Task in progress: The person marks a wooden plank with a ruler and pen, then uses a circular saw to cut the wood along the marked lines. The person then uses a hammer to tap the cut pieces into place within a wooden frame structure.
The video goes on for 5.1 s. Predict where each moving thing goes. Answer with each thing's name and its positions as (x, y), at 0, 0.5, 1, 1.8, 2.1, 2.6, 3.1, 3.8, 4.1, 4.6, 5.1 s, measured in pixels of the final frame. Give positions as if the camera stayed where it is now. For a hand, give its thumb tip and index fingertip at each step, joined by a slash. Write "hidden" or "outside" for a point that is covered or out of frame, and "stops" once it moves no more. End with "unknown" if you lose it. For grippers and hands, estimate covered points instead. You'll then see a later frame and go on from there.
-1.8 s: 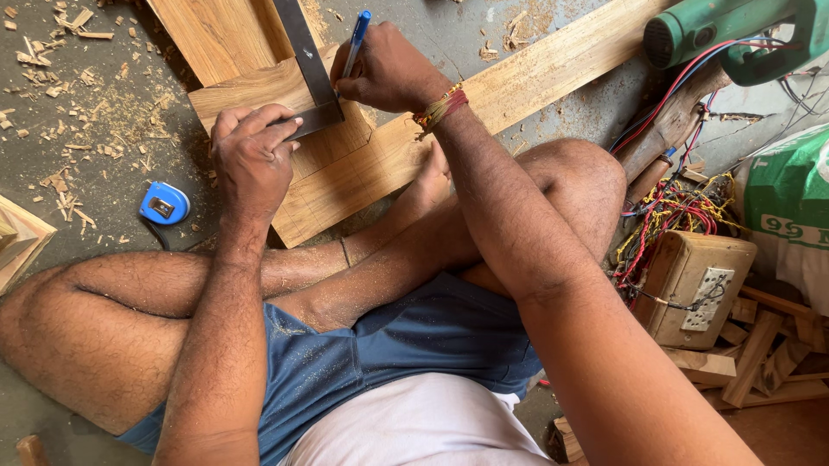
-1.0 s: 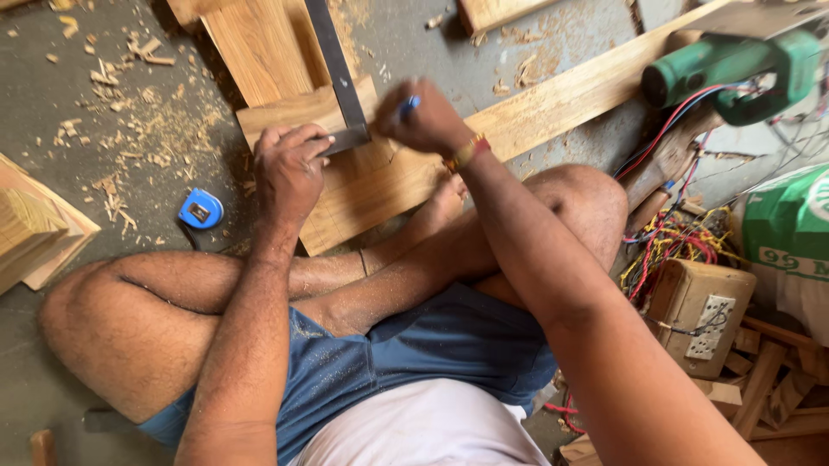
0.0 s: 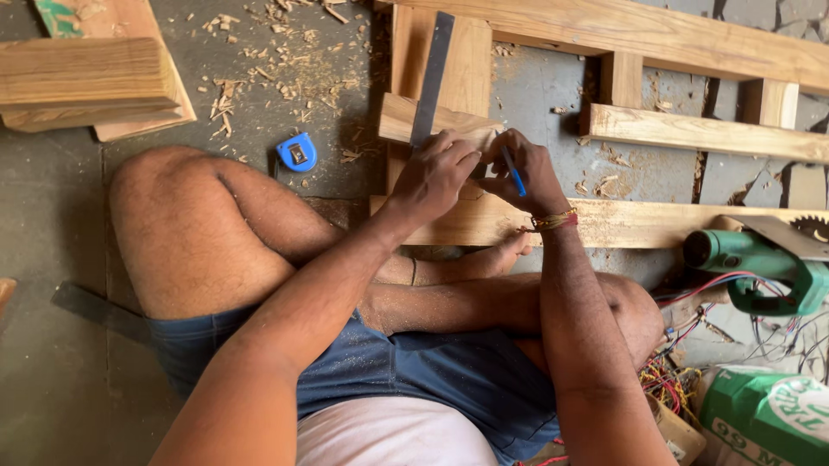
metal try square: (429, 98) (421, 90) (418, 88) (417, 72) (417, 75) (417, 75) (417, 75) (416, 110) (420, 83) (415, 82) (416, 65)
blue ballpoint pen: (512, 170) (512, 159) (474, 73) (448, 82) (443, 80) (429, 89) (424, 92) (434, 60) (467, 76) (508, 108) (443, 71)
left hand: (463, 162)/(471, 161) (457, 154)/(474, 153) (448, 158)/(469, 153) (457, 151)/(466, 153) (453, 156)/(470, 151) (454, 156)/(471, 146) (454, 156)/(473, 147) (455, 157)/(469, 158) (457, 147)/(474, 144) (445, 152)/(462, 152) (452, 151)/(464, 144)
right hand: (473, 179)/(494, 156) (481, 161)/(494, 143) (434, 98)/(427, 103) (425, 108)/(418, 110) (420, 110)/(413, 110) (413, 122)/(410, 114) (412, 124)/(409, 117) (411, 80)/(414, 77) (435, 84)/(430, 80) (484, 98)/(473, 91) (417, 94)/(413, 101)

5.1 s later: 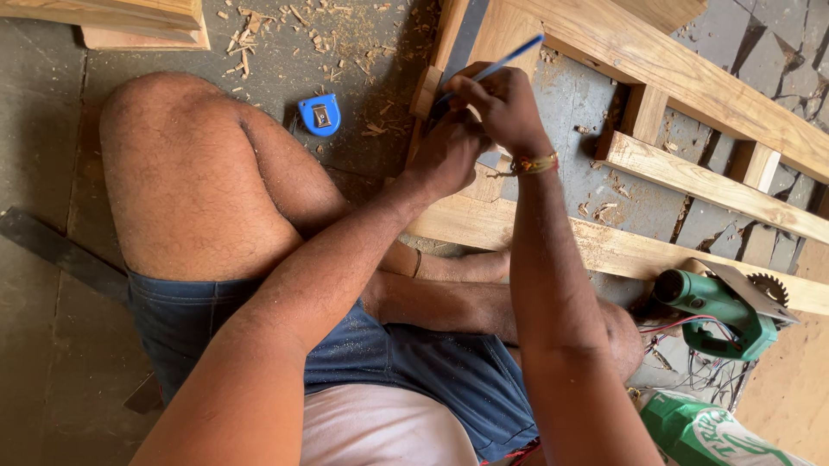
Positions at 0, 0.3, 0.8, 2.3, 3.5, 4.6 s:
metal try square: (461, 49) (465, 45) (457, 80) hidden hidden hidden
blue ballpoint pen: (495, 66) (468, 72) (488, 33) (658, 344) hidden hidden
left hand: (473, 148)/(487, 145) (471, 151)/(490, 140) (465, 151)/(485, 156) (223, 276)/(249, 270) outside/(348, 458) outside
right hand: (462, 82)/(453, 87) (438, 96)/(442, 94) (456, 56)/(457, 61) (649, 303)/(675, 299) outside outside

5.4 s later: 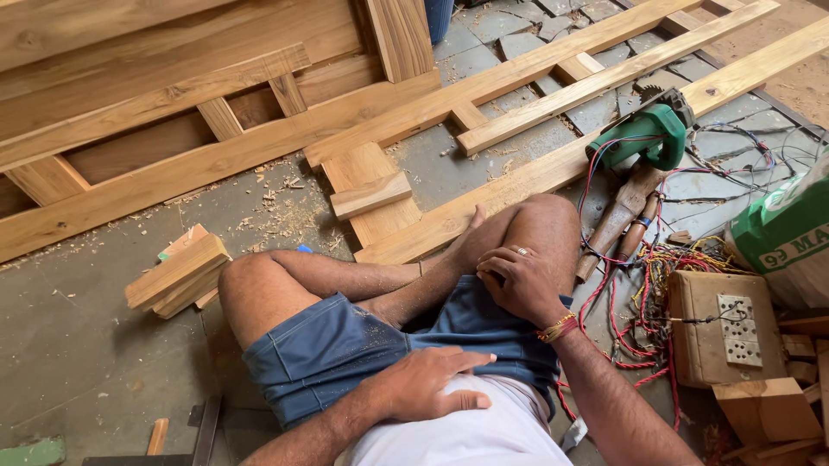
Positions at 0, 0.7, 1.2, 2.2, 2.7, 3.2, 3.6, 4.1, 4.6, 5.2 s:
short wooden block: (370, 195) (370, 195) (344, 195) (351, 214) (358, 213) (363, 213) (363, 213) (368, 211) (371, 210) (377, 209)
green circular saw: (644, 133) (644, 133) (644, 133) (616, 159) (487, 109) (402, 165) (399, 172) (402, 170) (398, 168) (395, 168)
left hand: (485, 404)/(490, 360) (373, 251)/(371, 240) (353, 218)/(330, 191) (357, 235)/(341, 207) (364, 229)/(348, 202) (365, 229)/(350, 204) (365, 227)/(352, 203) (367, 225)/(352, 200) (366, 224)/(355, 200) (358, 222)/(357, 199)
right hand: (479, 273)/(481, 267) (555, 153)/(534, 161) (479, 145)/(473, 153) (653, 154)/(640, 144) (500, 97)/(501, 99) (411, 154)/(412, 154) (407, 161)/(403, 160) (408, 159)/(406, 159) (406, 159)/(406, 159) (401, 157)/(402, 156)

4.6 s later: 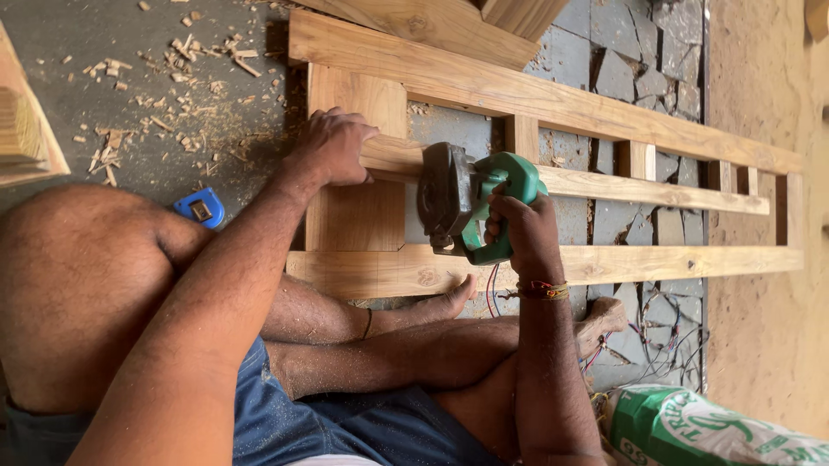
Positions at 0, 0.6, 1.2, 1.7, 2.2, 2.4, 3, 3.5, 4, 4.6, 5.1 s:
short wooden block: (380, 154) (383, 161) (390, 164) (289, 106) outside stops
short wooden block: (16, 124) (16, 124) (16, 124) (16, 124) outside outside (358, 168) (386, 171) (389, 160) (396, 161) (396, 164)
green circular saw: (477, 202) (473, 189) (477, 171) (504, 195) (523, 202) (528, 204) (534, 213) (507, 214) (487, 213) (488, 209) (487, 204)
left hand: (364, 181)/(374, 134) (357, 175)/(378, 139) (363, 182)/(381, 140) (275, 120)/(281, 85) outside outside (359, 222)/(363, 220) (350, 182)/(383, 153) (362, 183)/(383, 146) (359, 179)/(383, 144) (370, 187)/(386, 146)
right hand: (494, 198)/(494, 194) (490, 183)/(490, 181) (491, 166)/(487, 153) (529, 200)/(527, 187) (555, 210)/(556, 196) (561, 211)/(562, 194) (565, 222)/(567, 210) (540, 217)/(537, 204) (514, 210)/(506, 191) (510, 203)/(506, 191) (504, 195)/(503, 194)

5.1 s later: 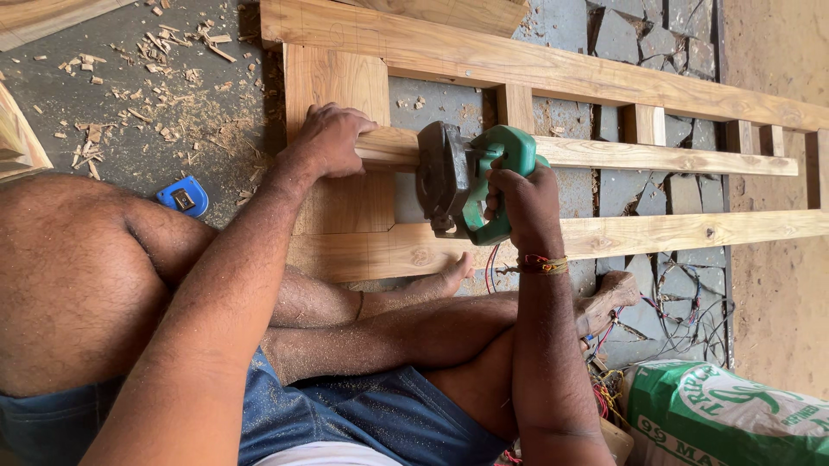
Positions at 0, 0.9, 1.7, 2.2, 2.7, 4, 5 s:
short wooden block: (376, 146) (380, 156) (328, 164) stops
green circular saw: (478, 183) (464, 155) (650, 200) (629, 229) (607, 262) (650, 313) (650, 313)
left hand: (358, 172)/(373, 129) (356, 174)/(377, 138) (305, 64)/(288, 39) (206, 160)/(207, 129) (240, 233)/(245, 220) (294, 229)/(303, 208) outside
right hand: (491, 172)/(491, 171) (484, 146)/(483, 141) (670, 223)/(672, 213) unknown

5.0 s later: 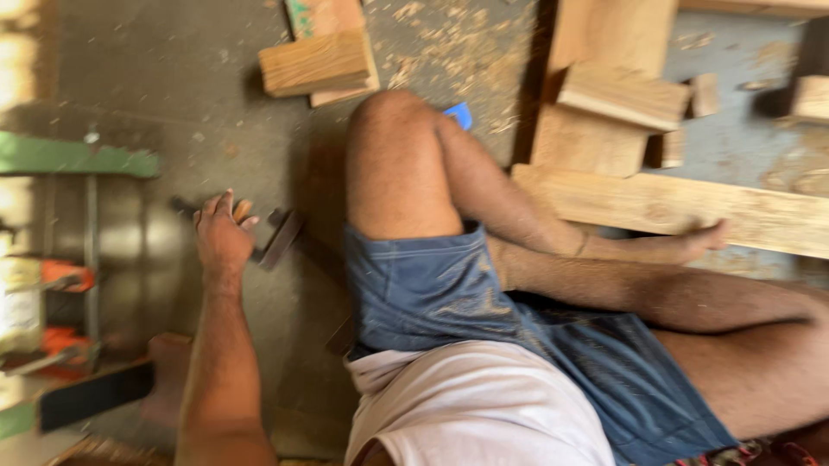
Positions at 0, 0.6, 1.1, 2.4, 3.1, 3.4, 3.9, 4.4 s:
short wooden block: (623, 97) (623, 97) (651, 141) (626, 176) (616, 172) (684, 122) (688, 149) (674, 166)
thin wooden stick: (240, 212) (467, 206) outside outside (758, 99) outside (761, 170) outside
left hand: (244, 221)/(226, 202) (371, 187)/(359, 148) (617, 161)/(635, 116) (633, 181)/(622, 175) (610, 188)/(605, 172) (629, 108)/(685, 133) (618, 145)/(667, 168) (666, 176)/(674, 152)
right hand: (747, 246)/(751, 232) (592, 288)/(621, 233) (762, 239)/(766, 236) (799, 239)/(801, 225) (711, 163)/(695, 163) (820, 222)/(793, 194) (693, 215)/(681, 182) outside

